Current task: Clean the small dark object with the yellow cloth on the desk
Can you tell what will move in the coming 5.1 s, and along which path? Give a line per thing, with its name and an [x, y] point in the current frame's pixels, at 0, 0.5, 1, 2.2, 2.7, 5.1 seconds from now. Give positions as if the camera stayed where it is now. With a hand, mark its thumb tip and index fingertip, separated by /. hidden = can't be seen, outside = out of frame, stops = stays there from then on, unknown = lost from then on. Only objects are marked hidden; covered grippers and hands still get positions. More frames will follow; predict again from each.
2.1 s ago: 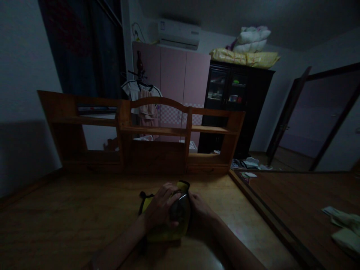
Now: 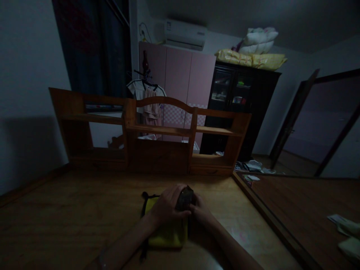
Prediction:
left hand: [191, 215]/[187, 188] [186, 207]/[185, 195] [189, 207]/[192, 187] [189, 217]/[188, 187] stops
right hand: [183, 204]/[184, 193] [182, 204]/[180, 194] [190, 192]/[188, 195] [185, 201]/[184, 189] [184, 202]/[183, 190] [187, 203]/[185, 188]

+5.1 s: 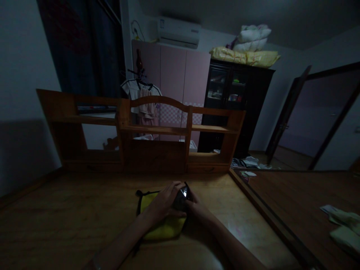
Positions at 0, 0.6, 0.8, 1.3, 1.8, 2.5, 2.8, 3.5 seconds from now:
yellow cloth with dark trim: [164, 224] [164, 225] [165, 226] [164, 227] [163, 225] [162, 196] [166, 187] [165, 190]
small dark glass jar: [180, 199] [181, 200] [181, 200] [177, 201] [180, 196] [179, 191] [180, 196] [180, 197]
left hand: [186, 216]/[186, 186] [184, 215]/[184, 189] [185, 218]/[185, 189] [183, 214]/[182, 186] [187, 206]/[186, 181] [185, 204]/[182, 178] [183, 207]/[184, 184] [183, 205]/[185, 185]
right hand: [184, 201]/[182, 186] [181, 196]/[179, 193] [181, 197]/[178, 193] [179, 200]/[176, 192] [182, 196]/[180, 192] [188, 192]/[186, 184] [189, 191]/[186, 187] [184, 196]/[182, 185]

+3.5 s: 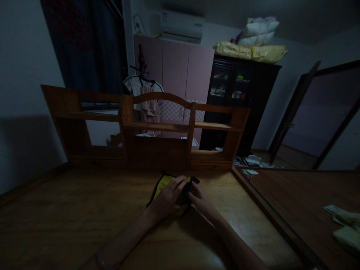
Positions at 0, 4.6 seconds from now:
yellow cloth with dark trim: [168, 186] [172, 197]

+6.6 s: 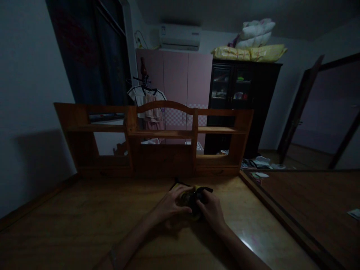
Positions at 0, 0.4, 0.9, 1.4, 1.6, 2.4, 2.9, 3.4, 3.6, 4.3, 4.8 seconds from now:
yellow cloth with dark trim: [188, 197] [186, 192] [191, 205] [192, 210] [191, 214] [182, 194] [190, 213] [187, 212] [184, 214] stops
small dark glass jar: [189, 200] [185, 201] [181, 190] [183, 196] [186, 199] [188, 201] [187, 197] [182, 197] [181, 197] [183, 203] [182, 199]
left hand: [192, 213]/[194, 188] [190, 200]/[191, 192] [182, 191]/[180, 185] [189, 209]/[187, 187] [190, 213]/[189, 189] [194, 214]/[193, 194] [185, 200]/[186, 189] [180, 191]/[182, 189] [177, 192]/[180, 186] [179, 198]/[183, 183] [178, 193]/[179, 180]
right hand: [198, 200]/[197, 197] [198, 200]/[195, 192] [204, 192]/[198, 189] [196, 199]/[198, 193] [195, 202]/[196, 194] [199, 198]/[197, 194] [195, 200]/[192, 190] [191, 202]/[191, 191] [191, 203]/[191, 192] [191, 204]/[188, 191] [191, 204]/[191, 189]

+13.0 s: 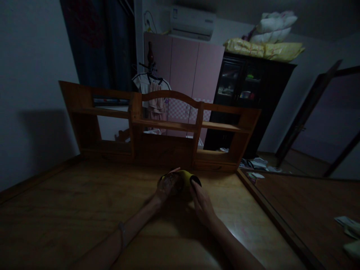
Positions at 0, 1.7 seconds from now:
right hand: [192, 193]/[190, 180] [187, 197]/[182, 186]

